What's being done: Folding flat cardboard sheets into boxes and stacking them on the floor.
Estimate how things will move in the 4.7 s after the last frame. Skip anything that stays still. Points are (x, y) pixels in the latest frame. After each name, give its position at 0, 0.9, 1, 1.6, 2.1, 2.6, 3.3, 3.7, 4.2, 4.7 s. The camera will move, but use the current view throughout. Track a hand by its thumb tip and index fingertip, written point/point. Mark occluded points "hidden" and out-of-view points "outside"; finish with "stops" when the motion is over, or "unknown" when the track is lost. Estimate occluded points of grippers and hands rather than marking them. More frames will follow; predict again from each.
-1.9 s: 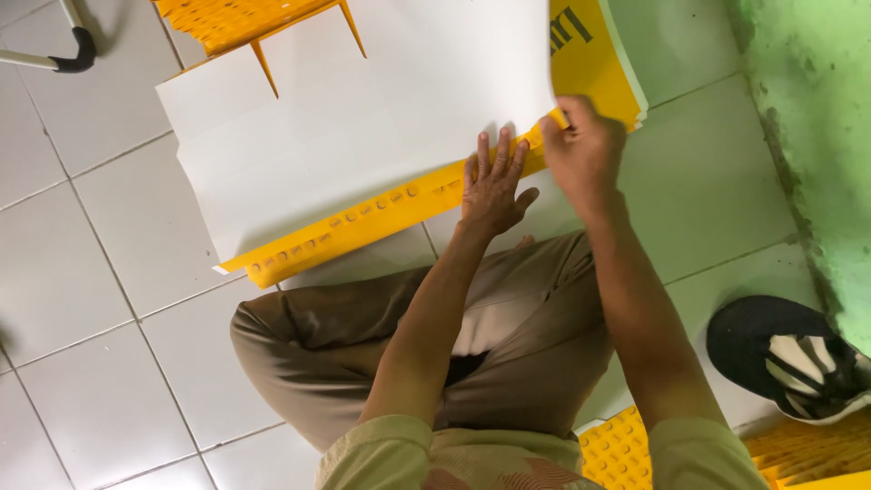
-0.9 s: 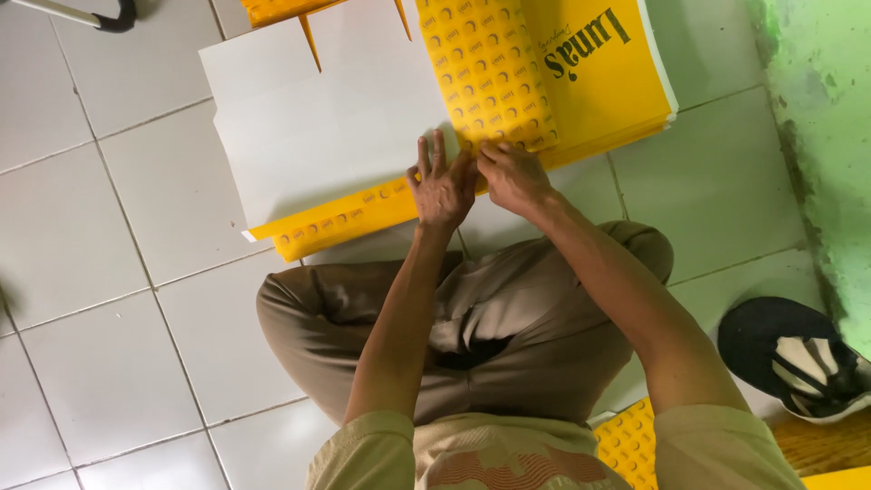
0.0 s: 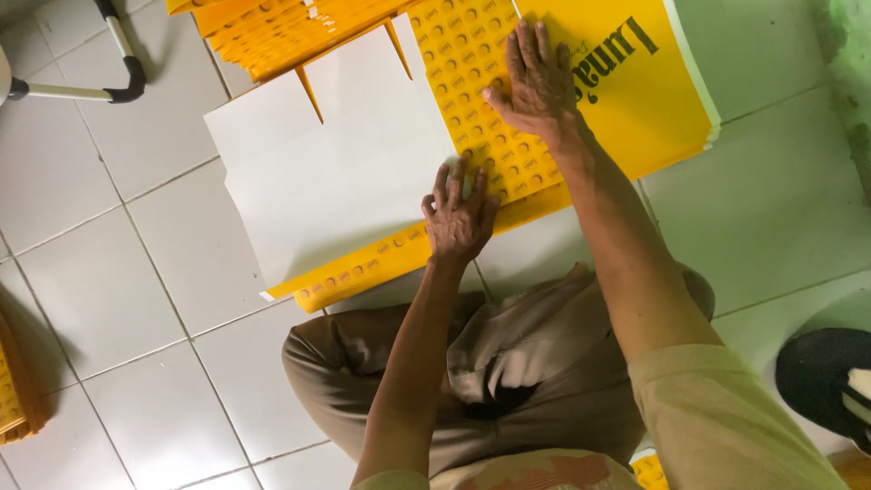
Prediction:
yellow printed cardboard box sheet: (388, 136) (381, 153) (379, 152) (383, 150) (381, 142) (376, 151) (393, 172) (398, 175) (403, 176) (398, 170)
left hand: (496, 201)/(481, 173) (487, 206)/(477, 176) (488, 206)/(478, 175) (488, 211)/(474, 181) (486, 207)/(475, 174) (464, 207)/(462, 174) (402, 273)/(365, 257) (327, 263)/(281, 297) (323, 281)/(288, 300) (379, 254)/(379, 256)
right hand: (489, 86)/(511, 36) (505, 254)/(528, 185) (479, 268)/(500, 199) (506, 178)/(543, 140) (468, 78)/(491, 27) (493, 203)/(520, 159) (455, 268)/(442, 219) (449, 282)/(449, 222) (444, 288)/(434, 232) (451, 290)/(433, 232)

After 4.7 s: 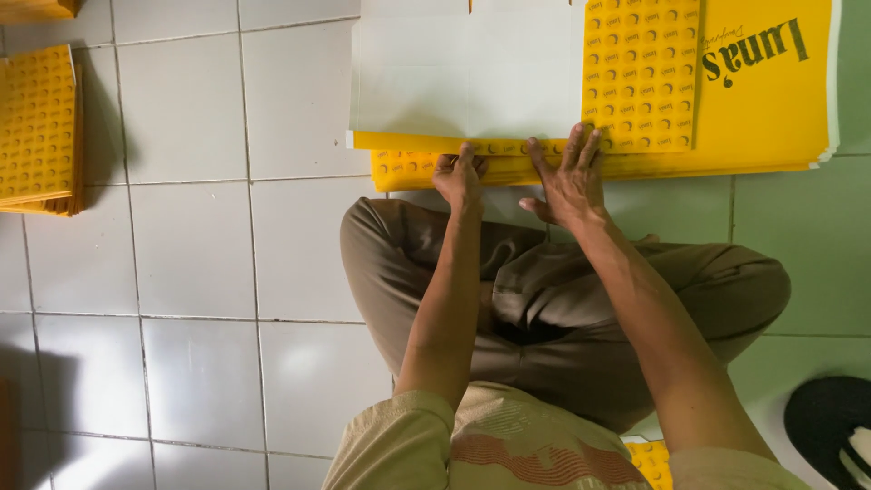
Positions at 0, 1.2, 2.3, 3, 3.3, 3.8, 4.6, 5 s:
yellow printed cardboard box sheet: (524, 65) (574, 59) (578, 57) (565, 72) (569, 69) (572, 52) (568, 54) (574, 58)
left hand: (467, 146)/(465, 150) (494, 165)/(502, 136) (505, 38)/outside (489, 140)/(480, 96) (492, 154)/(487, 99) (496, 166)/(481, 88) (494, 173)/(473, 76) (493, 175)/(479, 93)
right hand: (523, 202)/(532, 137) (567, 163)/(597, 104) (550, 194)/(560, 127) (532, 201)/(544, 130) (511, 210)/(502, 141) (559, 189)/(588, 129) (523, 78)/(551, 28) (585, 147)/(628, 102)

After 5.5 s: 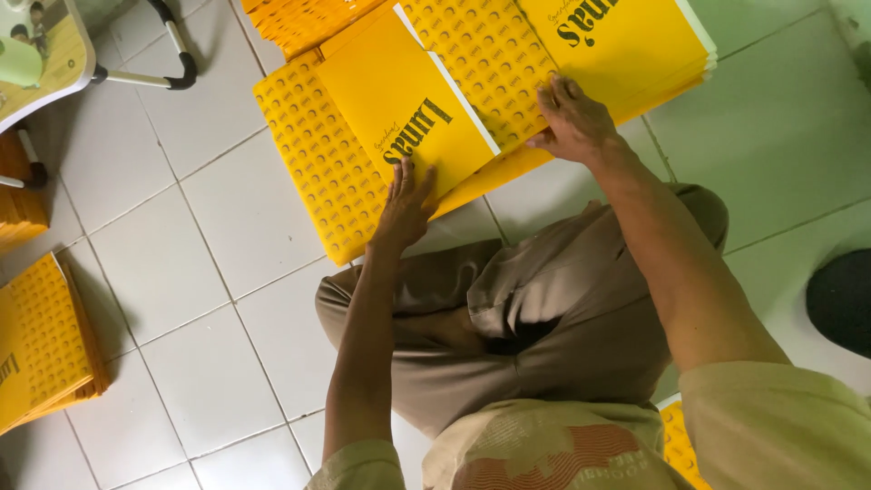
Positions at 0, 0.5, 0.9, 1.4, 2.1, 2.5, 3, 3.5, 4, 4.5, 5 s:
yellow printed cardboard box sheet: (442, 93) (439, 89) (446, 77) (445, 74) (452, 122) (485, 95) outside outside outside hidden hidden
yellow printed cardboard box sheet: (619, 52) (619, 52) (619, 52) (619, 52) (619, 52) (619, 52) (619, 52) (619, 52) (619, 52) (619, 52) (481, 79)
left hand: (434, 204)/(431, 167) (438, 203)/(436, 173) (458, 166)/(429, 145) (451, 169)/(403, 155) (397, 220)/(382, 204) (464, 248)/(459, 237) (285, 47)/(260, 31) outside outside (375, 236)/(349, 195) (369, 229)/(356, 214)
right hand: (526, 140)/(544, 84) (527, 127)/(529, 84) (481, 181)/(480, 126) (506, 125)/(535, 69) (505, 183)/(478, 168) (536, 202)/(528, 180) outside outside outside (482, 159)/(459, 112) (482, 169)/(474, 142)

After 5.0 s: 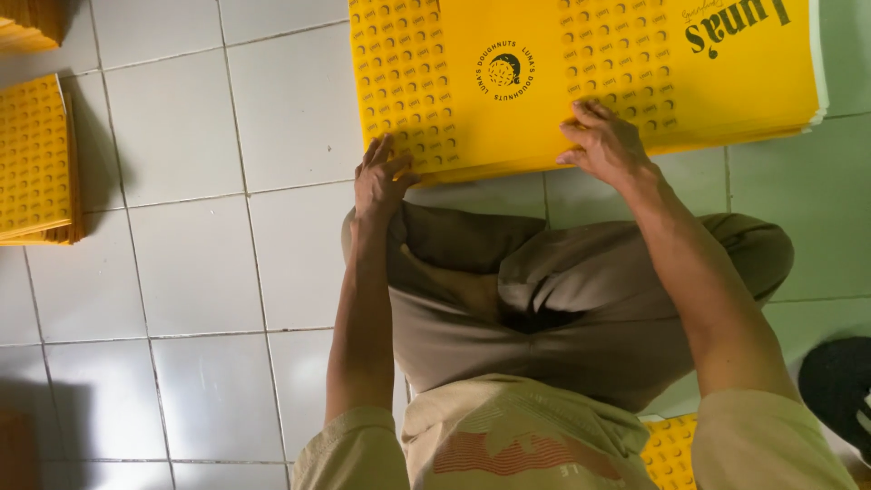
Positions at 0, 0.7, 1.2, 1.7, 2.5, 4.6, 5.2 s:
yellow printed cardboard box sheet: (585, 65) (582, 51) (581, 50) (582, 56) (563, 61) (588, 71) (593, 97)
left hand: (420, 178)/(412, 158) (358, 149)/(343, 149) (359, 158)/(355, 157) (366, 160)/(355, 157) (364, 156)/(356, 154) (419, 203)/(423, 167) (440, 189)/(436, 158)
right hand: (558, 156)/(560, 127) (558, 134)/(563, 137) (566, 126)/(566, 134) (518, 157)/(524, 140) (420, 160)/(415, 144) (768, 159)/(765, 131) (504, 177)/(491, 157)

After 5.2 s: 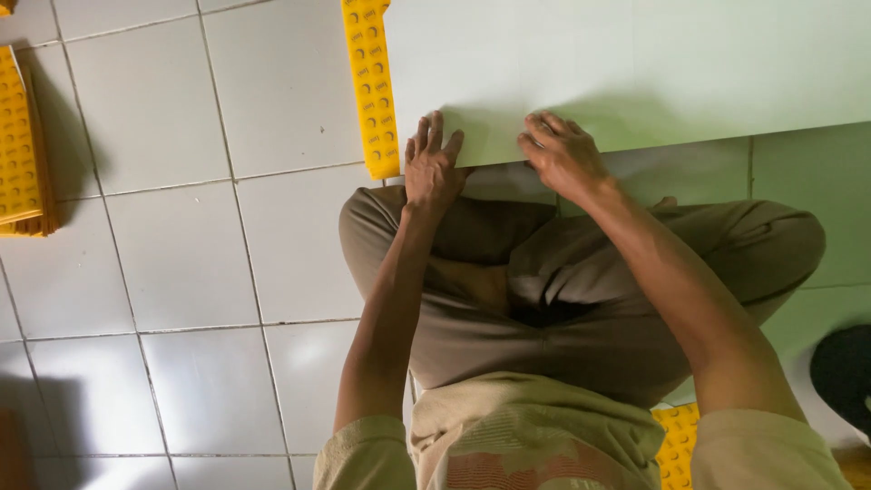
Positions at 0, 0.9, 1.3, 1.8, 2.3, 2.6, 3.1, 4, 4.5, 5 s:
yellow printed cardboard box sheet: (633, 68) (624, 72) (628, 80) (628, 86) (625, 91) (627, 90) (610, 86) (618, 83) (615, 73) (631, 64)
left hand: (463, 169)/(460, 135) (435, 163)/(443, 157) (449, 163)/(447, 160) (450, 152)/(446, 155) (443, 157)/(430, 148) (443, 157)/(423, 147) (433, 160)/(421, 148) (423, 157)/(422, 145) (512, 184)/(488, 136) (502, 188)/(488, 128)
right hand: (532, 156)/(521, 134) (512, 153)/(502, 142) (507, 146)/(509, 147) (514, 149)/(512, 153) (510, 144)/(520, 151) (491, 160)/(486, 145) (475, 173)/(464, 151) (559, 166)/(564, 113) (563, 143)/(560, 89) (499, 157)/(500, 124)

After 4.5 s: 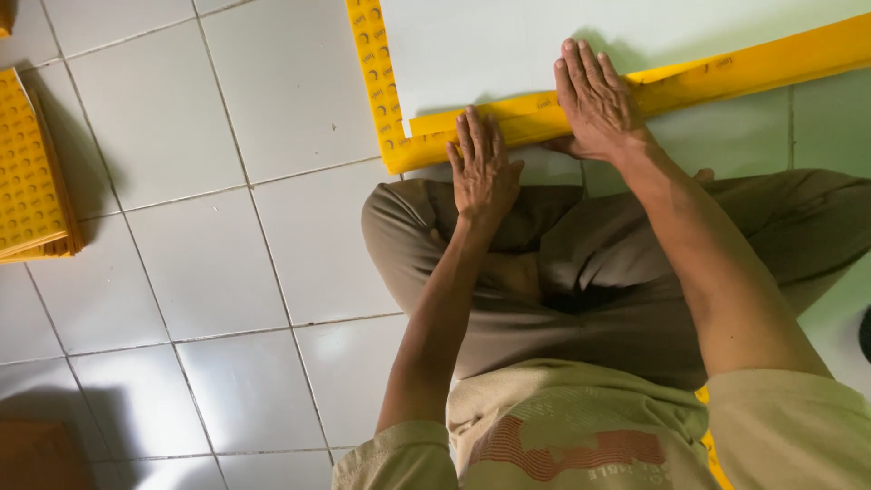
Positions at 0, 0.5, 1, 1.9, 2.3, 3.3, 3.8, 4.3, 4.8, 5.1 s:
yellow printed cardboard box sheet: (619, 34) (636, 22) outside outside outside outside outside outside outside outside
left hand: (519, 165)/(489, 117) (508, 170)/(488, 108) (540, 110)/(470, 102) (517, 107)/(440, 116) (498, 107)/(422, 120) (575, 75)/(473, 103) (579, 72)/(479, 101) (555, 105)/(543, 69) (560, 115)/(562, 74) (562, 120)/(564, 71)
right hand: (569, 116)/(561, 59) (502, 138)/(500, 103) (649, 153)/(646, 80) (536, 126)/(526, 88) (684, 121)/(692, 44) (705, 95)/(730, 6) outside (573, 138)/(586, 60) (686, 111)/(709, 32) (837, 26)/outside

